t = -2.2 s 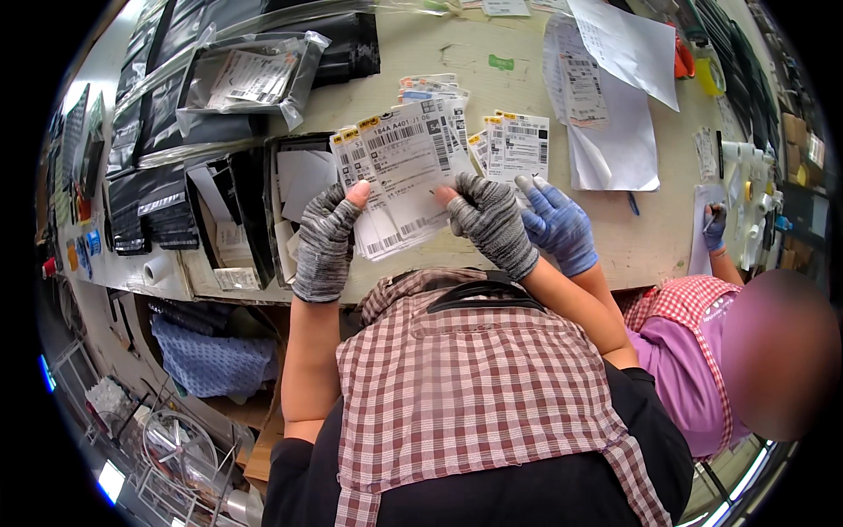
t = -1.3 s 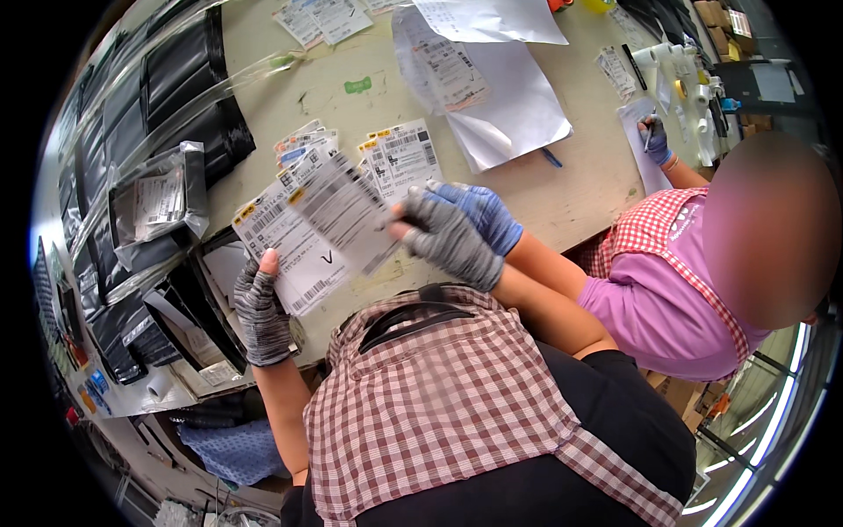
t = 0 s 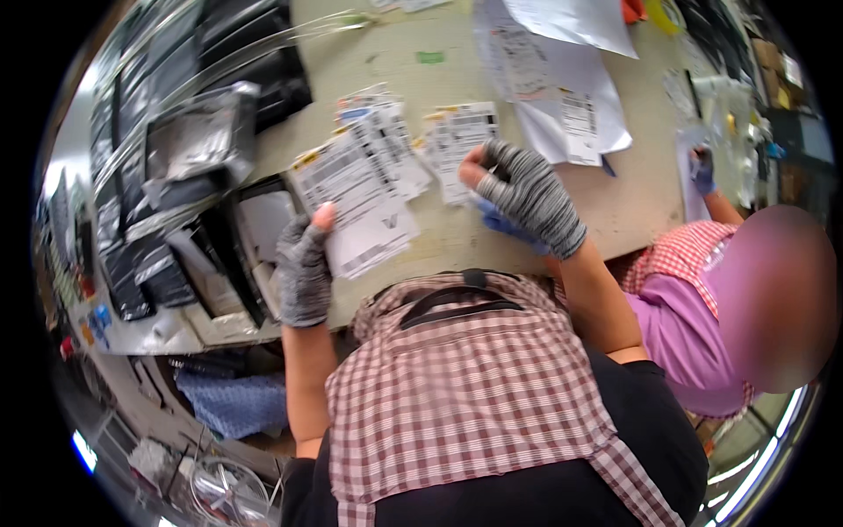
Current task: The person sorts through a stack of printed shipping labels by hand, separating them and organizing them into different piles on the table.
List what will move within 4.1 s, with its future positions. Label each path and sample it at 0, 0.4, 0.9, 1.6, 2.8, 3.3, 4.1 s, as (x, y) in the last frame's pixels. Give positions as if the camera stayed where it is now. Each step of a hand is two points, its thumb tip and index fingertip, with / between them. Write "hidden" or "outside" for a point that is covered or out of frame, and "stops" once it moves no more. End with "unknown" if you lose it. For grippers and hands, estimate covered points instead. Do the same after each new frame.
yellow-header shipping label: (353, 200) (339, 205) (348, 195) (369, 162) (365, 157) (365, 157) hidden
yellow-header shipping label: hidden hidden hidden (300, 213) (473, 142) stops
yellow-header shipping label: hidden hidden hidden hidden (324, 213) (386, 156) (392, 151)
yellow-header shipping label: hidden hidden hidden hidden hidden (303, 218) (640, 114)
left hand: (325, 207)/(336, 206) (319, 209)/(336, 205) (320, 203)/(338, 196) (270, 220)/(286, 208) (293, 221)/(311, 216) (287, 219)/(304, 209) (312, 196)/(325, 190)
right hand: (462, 191)/(464, 178) (387, 220)/(410, 203) (391, 213)/(413, 200) (407, 178)/(426, 158) (367, 224)/(382, 222) (413, 181)/(429, 181) (654, 141)/(645, 142)

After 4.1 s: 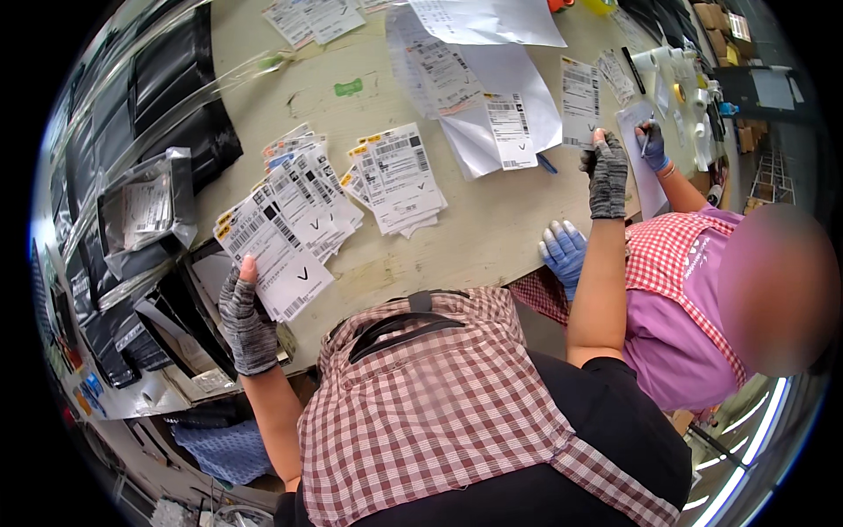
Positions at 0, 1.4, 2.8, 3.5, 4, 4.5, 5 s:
yellow-header shipping label: (580, 103) (488, 145) stops
yellow-header shipping label: (277, 257) (294, 253) (559, 160) stops
yellow-header shipping label: hidden hidden (338, 212) (343, 207) (357, 182) (456, 114) (433, 135)
yellow-header shipping label: hidden hidden hidden hidden (322, 231) (247, 259) (233, 257)
left hand: (247, 260)/(262, 249) (290, 241)/(304, 230) (309, 217)/(325, 213) (313, 217)/(326, 224) (295, 232)/(311, 235) (217, 276)/(230, 265) (203, 280)/(215, 266)
right hand: (599, 129)/(588, 131) (366, 254)/(385, 238) (406, 220)/(416, 207) (381, 225)/(391, 211) (394, 221)/(389, 215) (473, 153)/(469, 146) (457, 169)/(457, 155)

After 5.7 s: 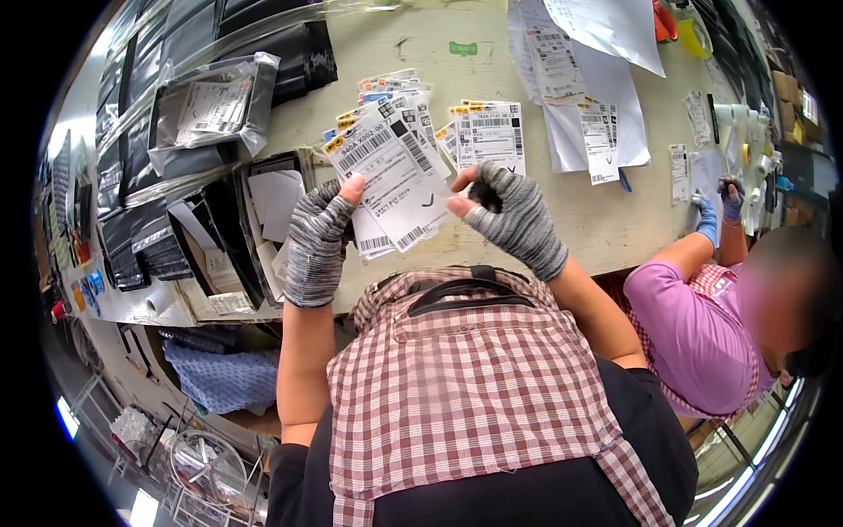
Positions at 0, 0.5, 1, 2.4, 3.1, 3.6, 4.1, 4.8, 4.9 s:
yellow-header shipping label: (394, 175) (395, 154) (386, 153) hidden hidden hidden hidden hidden hidden
yellow-header shipping label: hidden (319, 182) (322, 194) (367, 180) (370, 175) (496, 151) stops
blue-header shipping label: hidden hidden hidden (303, 171) (302, 164) (364, 185) (389, 185) (383, 181) (384, 179)
left hand: (353, 178)/(368, 192) (285, 186)/(301, 191) (291, 200)/(306, 197) (318, 200)/(337, 192) (314, 190)/(336, 195) (331, 182)/(352, 189) (356, 181)/(375, 195) (348, 180)/(366, 200) (348, 181)/(365, 201)
right hand: (451, 202)/(463, 189) (438, 181)/(443, 183) (396, 195)/(420, 187) (399, 203)/(419, 203) (403, 202)/(421, 200) (529, 165)/(542, 168) (424, 211)/(441, 204) (420, 199)/(432, 198) (424, 194)/(433, 190)

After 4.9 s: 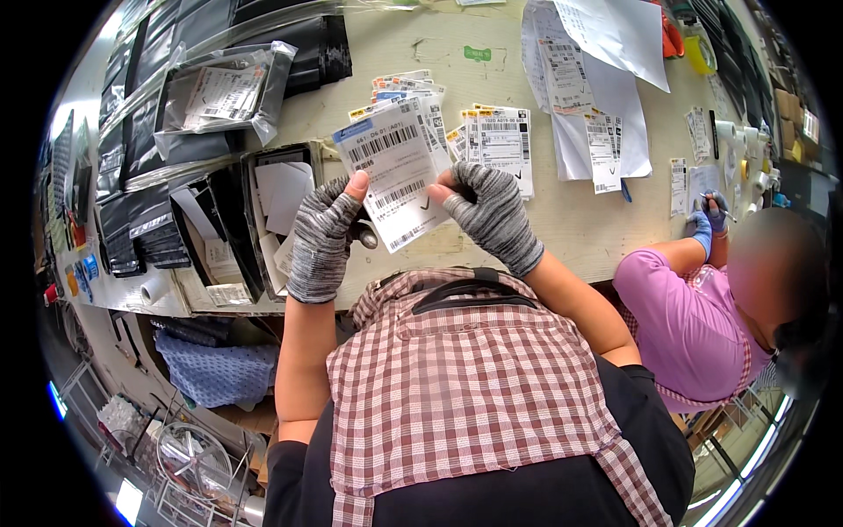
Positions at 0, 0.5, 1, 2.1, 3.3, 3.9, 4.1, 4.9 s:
stack of shipping labels with mixed colored headers: (408, 95) (408, 95) (408, 95) (408, 95) (408, 95) (408, 95) (408, 95) (410, 143)
blue-header shipping label: (398, 175) (398, 170) (433, 139) (438, 144) (438, 144) (438, 144) (438, 144) hidden
blue-header shipping label: hidden hidden (363, 177) (385, 169) (566, 69) (568, 78) stops
left hand: (364, 175)/(378, 196) (375, 177)/(380, 185) (334, 177)/(349, 187) (356, 171)/(366, 173) (408, 152)/(412, 155) (411, 221)/(408, 204) (419, 223)/(397, 184) (417, 197)/(383, 166)
right hand: (434, 192)/(442, 189) (430, 189)/(434, 129) (461, 138)/(468, 137) (443, 192)/(453, 174) (593, 84)/(585, 77) (491, 116)/(491, 89) (417, 118)/(427, 57) (399, 136)/(392, 87)

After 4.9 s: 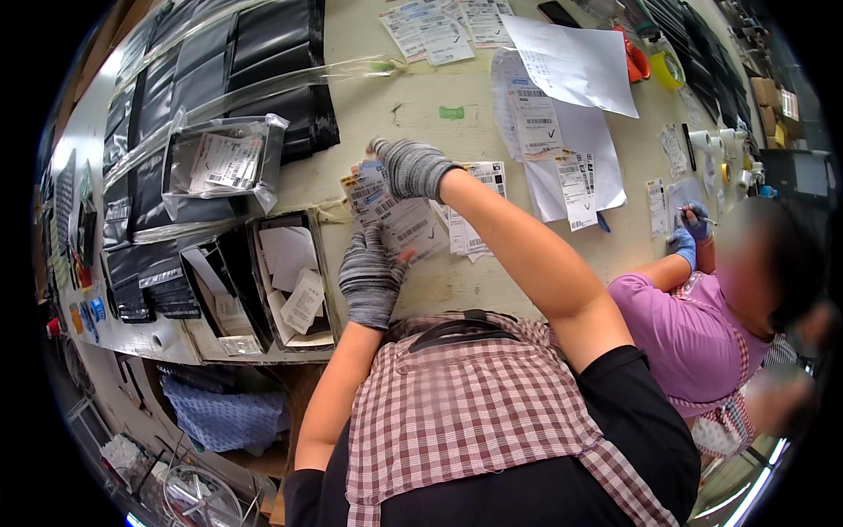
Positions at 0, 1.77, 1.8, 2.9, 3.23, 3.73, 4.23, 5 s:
stack of shipping labels with mixed colored headers: (393, 211) (391, 233) (397, 233) (435, 207) stops
stack of yellow-header shipping labels: (476, 208) (476, 208) (483, 204) (490, 211) (514, 252) (485, 226) (461, 198) (493, 196)
left hand: (407, 252)/(375, 224) (369, 224)/(327, 187) (374, 223)/(331, 183) (457, 219)/(451, 204) (477, 245)/(477, 234) (459, 225)/(450, 203) (438, 192)/(425, 175) (428, 242)/(411, 202)
right hand: (387, 196)/(378, 149) (482, 211)/(509, 173) (484, 213)/(513, 175) (486, 220)/(503, 193) (483, 243)/(492, 226) (463, 224)/(468, 212) (501, 197)/(506, 177) (740, 166)/(722, 148)

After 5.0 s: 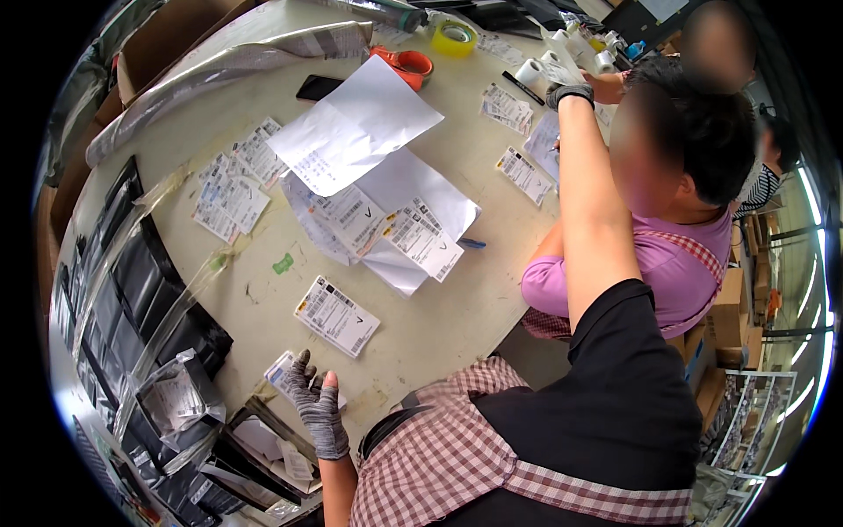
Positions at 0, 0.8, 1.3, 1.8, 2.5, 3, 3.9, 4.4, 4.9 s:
black-and-white shipping label with orange footer: (564, 66) (502, 68) (324, 212) (316, 263) (317, 314) (339, 377) (314, 407) (296, 388) (296, 386)
black-and-white shipping label with orange footer: hidden hidden hidden hidden (345, 183) (339, 299) (331, 351) stops
left hand: (335, 376)/(304, 353) (343, 348)/(332, 329) (295, 229)/(299, 224) (283, 269)/(288, 274) (283, 309)/(289, 319) (304, 347)/(302, 351) (286, 368)/(287, 364) (275, 351)/(278, 349) (272, 349)/(276, 351)
right hand: (583, 62)/(556, 59) (520, 73)/(522, 71) (387, 176)/(370, 170) (595, 52)/(564, 39) (366, 201)/(356, 194) (347, 330)/(345, 304) (376, 345)/(385, 348) (384, 372)/(372, 360) (383, 372)/(373, 364)

